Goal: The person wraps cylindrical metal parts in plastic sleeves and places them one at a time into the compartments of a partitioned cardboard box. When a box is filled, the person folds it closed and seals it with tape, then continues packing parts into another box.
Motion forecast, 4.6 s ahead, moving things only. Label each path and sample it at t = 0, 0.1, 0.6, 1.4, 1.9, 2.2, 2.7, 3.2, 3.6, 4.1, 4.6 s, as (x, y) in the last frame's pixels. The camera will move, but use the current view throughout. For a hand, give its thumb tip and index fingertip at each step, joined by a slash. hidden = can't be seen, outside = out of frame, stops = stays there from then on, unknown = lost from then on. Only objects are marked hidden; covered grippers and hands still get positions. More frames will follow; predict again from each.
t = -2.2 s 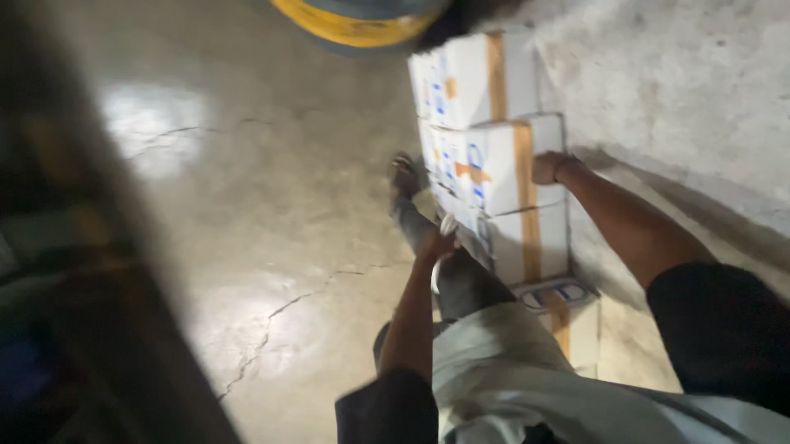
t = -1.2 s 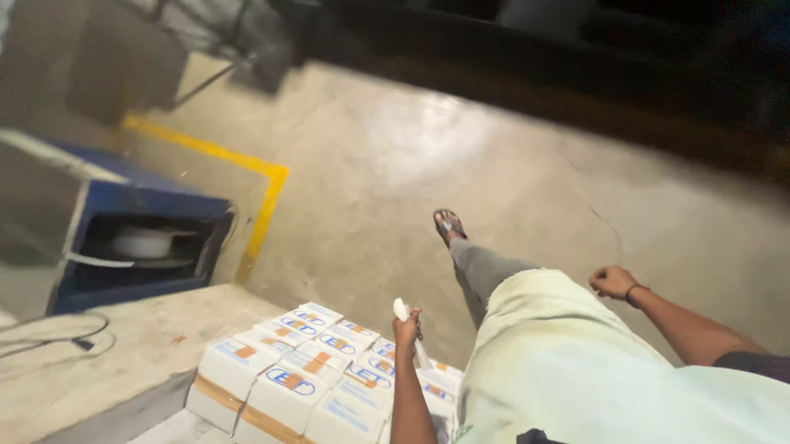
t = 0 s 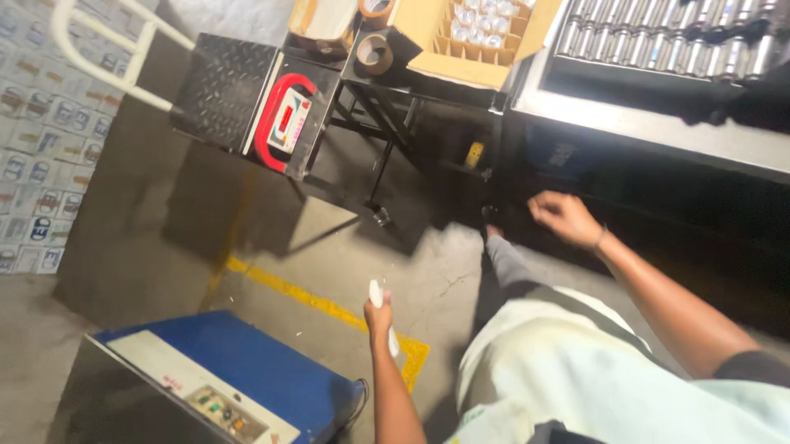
bundle of plastic sleeves: (383, 316) (388, 273) (420, 66) (433, 101) (429, 86) (452, 97) (488, 70) (521, 52) (485, 46) (502, 45) (487, 29)
partitioned cardboard box: (479, 27) (479, 27) (485, 23) (495, 54) (496, 39) (498, 33) outside stops
clear plastic sleeve: hidden hidden hidden hidden hidden hidden (514, 69) (532, 77) (507, 62) (533, 57) (519, 24)
left hand: (391, 283)/(384, 284) (398, 242)/(395, 249) (435, 63)/(431, 34) (452, 90)/(446, 93) (433, 52)/(447, 56) (465, 70)/(470, 79) (510, 50)/(517, 52) (532, 62)/(537, 53) (508, 40)/(501, 52) (532, 50)/(524, 49) (506, 27)/(492, 34)
right hand: (534, 213)/(530, 209) (515, 149)/(513, 142) (490, 117)/(512, 91) (501, 121)/(524, 109) (524, 87)/(533, 103) (526, 85)/(542, 86) (527, 58)/(521, 72) (527, 74)/(541, 69) (564, 41)/(566, 24) (526, 71)/(546, 31) (691, 22)/(729, 16)

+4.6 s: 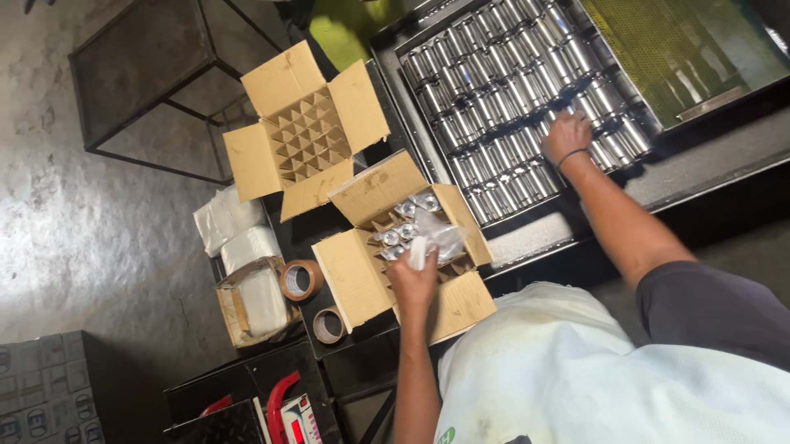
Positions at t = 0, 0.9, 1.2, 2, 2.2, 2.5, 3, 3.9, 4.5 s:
bundle of plastic sleeves: (417, 257) (428, 285) (394, 321) (408, 291) (421, 281) (430, 246) (411, 259) (416, 248) (406, 310)
cylindrical metal part: (562, 123) (453, 258) (422, 277) hidden hidden hidden hidden hidden hidden
cylindrical metal part: hidden hidden hidden hidden hidden (625, 142) (633, 136) (473, 241) (427, 301)
clear plastic sleeve: (438, 234) (441, 256) (413, 276) hidden hidden hidden hidden hidden hidden
clear plastic sleeve: hidden hidden hidden hidden (437, 248) (447, 258) (437, 251) (443, 238) (438, 291)
left hand: (433, 248)/(423, 254) (431, 257)/(435, 251) (402, 290)/(400, 285) (404, 271)/(412, 261) (418, 259)/(424, 248) (443, 244)/(438, 239) (424, 257)/(417, 256) (429, 236)/(431, 241) (400, 285)/(405, 288)
right hand: (548, 123)/(570, 103) (456, 257)/(446, 260) (431, 293)/(429, 271) (416, 285)/(421, 269) (437, 241)/(444, 247) (445, 262)/(446, 249) (587, 162)/(631, 126) (496, 212)/(481, 228) (452, 283)/(442, 286)

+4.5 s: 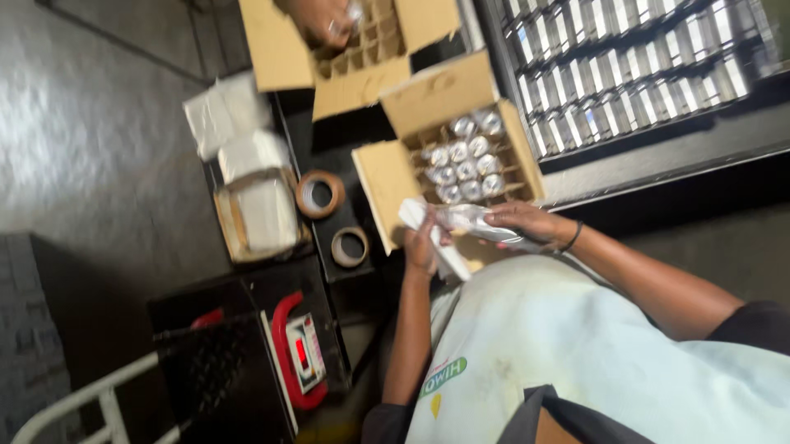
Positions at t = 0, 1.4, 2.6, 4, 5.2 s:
bundle of plastic sleeves: (433, 238) (495, 181) (489, 223) (470, 183) (434, 253)
cylindrical metal part: (484, 224) hidden hidden hidden (471, 213)
clear plastic sleeve: hidden (537, 183) (503, 192) hidden hidden
clear plastic sleeve: hidden hidden hidden (496, 174) (430, 178)
left hand: (430, 210)/(434, 215) (497, 187)/(499, 172) (501, 201)/(506, 199) (488, 180)/(477, 178) (418, 220)/(420, 222)
right hand: (492, 215)/(476, 217) (536, 198)/(532, 173) (513, 192)/(503, 174) (559, 148)/(564, 88) (427, 190)/(421, 176)

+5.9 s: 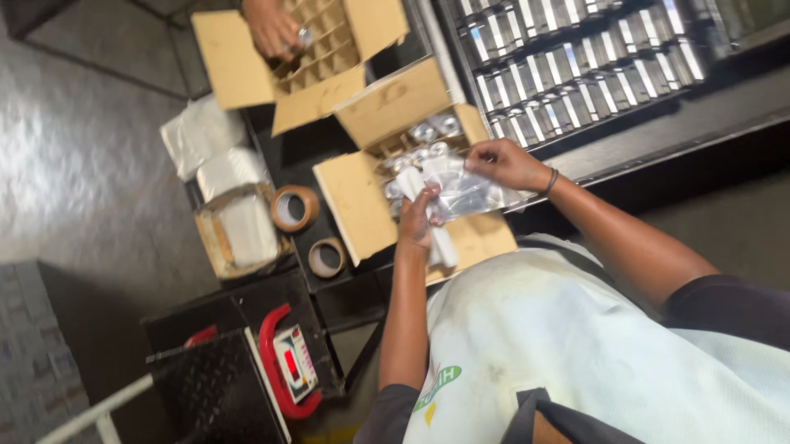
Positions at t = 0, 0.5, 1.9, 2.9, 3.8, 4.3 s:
bundle of plastic sleeves: (426, 216) (413, 195) (400, 259) (410, 193) (409, 216) (425, 232)
cylindrical metal part: hidden (617, 62) (392, 166) (385, 174) stops
cylindrical metal part: hidden hidden hidden hidden (570, 19) (445, 185)
clear plastic sleeve: (467, 191) (446, 178) (392, 166) (385, 174) stops
left hand: (434, 183)/(441, 182) (428, 184)/(422, 182) (387, 229)/(390, 232) (425, 192)/(420, 190) (424, 196)/(419, 205) (429, 200)/(434, 207)
right hand: (465, 173)/(468, 177) (575, 79)/(603, 59) (398, 180)/(381, 163) (529, 109)/(524, 65) (545, 32)/(565, 37) (449, 199)/(441, 184)

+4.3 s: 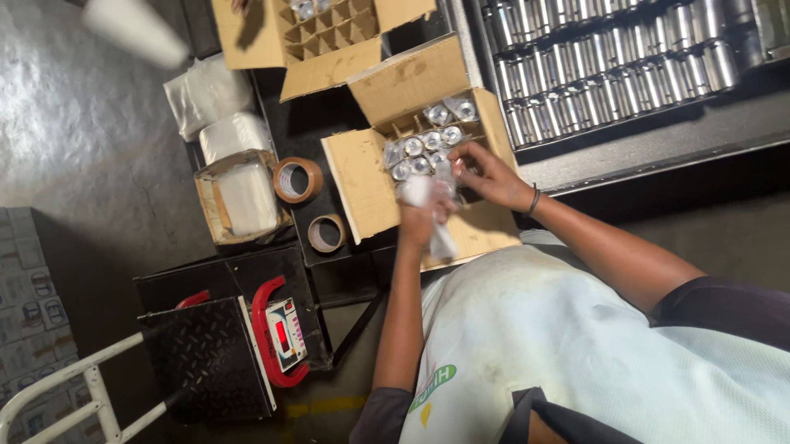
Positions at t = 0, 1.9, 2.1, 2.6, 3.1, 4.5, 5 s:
bundle of plastic sleeves: (427, 216) (424, 199) (429, 191) (409, 217) (416, 235) (416, 201) (420, 232)
cylindrical metal part: (452, 170) (394, 137) stops
cylindrical metal part: hidden hidden (531, 132) (457, 197) (414, 127) stops
cylindrical metal part: hidden hidden hidden hidden hidden (495, 160) (447, 158)
clear plastic sleeve: (447, 175) (394, 137) stops
clear plastic sleeve: hidden (462, 167) (465, 162) (445, 195) (414, 127) stops
clear plastic sleeve: hidden hidden hidden hidden hidden (446, 178) (435, 158)
left hand: (435, 184)/(439, 192) (445, 184)/(438, 197) (448, 175)/(442, 182) (406, 183)/(414, 189) (415, 211)/(419, 205) (434, 182)/(434, 189) (408, 196)/(415, 203)

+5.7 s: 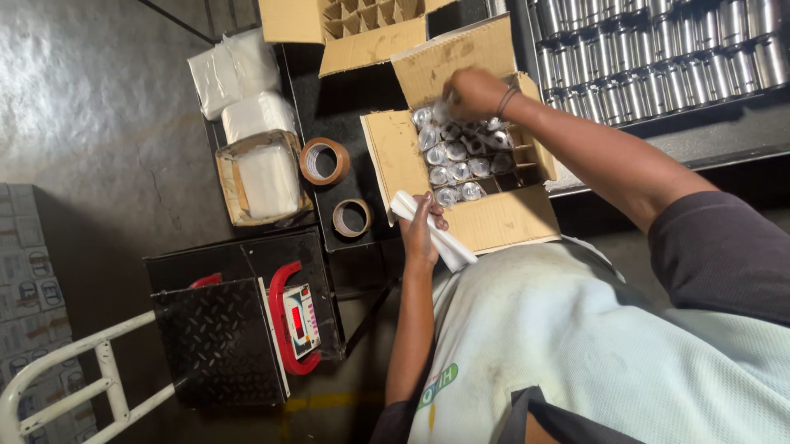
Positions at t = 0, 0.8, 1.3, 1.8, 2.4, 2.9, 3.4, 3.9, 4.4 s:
bundle of plastic sleeves: (432, 231) (434, 215) (486, 167) (447, 182) (494, 186) (438, 226) (438, 227) (454, 211) (490, 193)
cylindrical metal part: hidden hidden hidden hidden (506, 170) (494, 193) (489, 196) hidden hidden
clear plastic sleeve: (449, 111) (468, 108) stops
clear plastic sleeve: hidden hidden (513, 185) (486, 160) (486, 168) (492, 192) (489, 196) hidden hidden
left hand: (426, 196)/(426, 204) (430, 191)/(430, 180) (504, 164)/(502, 161) (472, 168)/(461, 176) (499, 179)/(502, 174) (439, 191)/(438, 194) (441, 197)/(441, 196) (453, 186)/(456, 176) (515, 171)/(510, 172)
right hand: (453, 115)/(453, 110) (457, 144)/(451, 128) (516, 179)/(505, 150) unknown

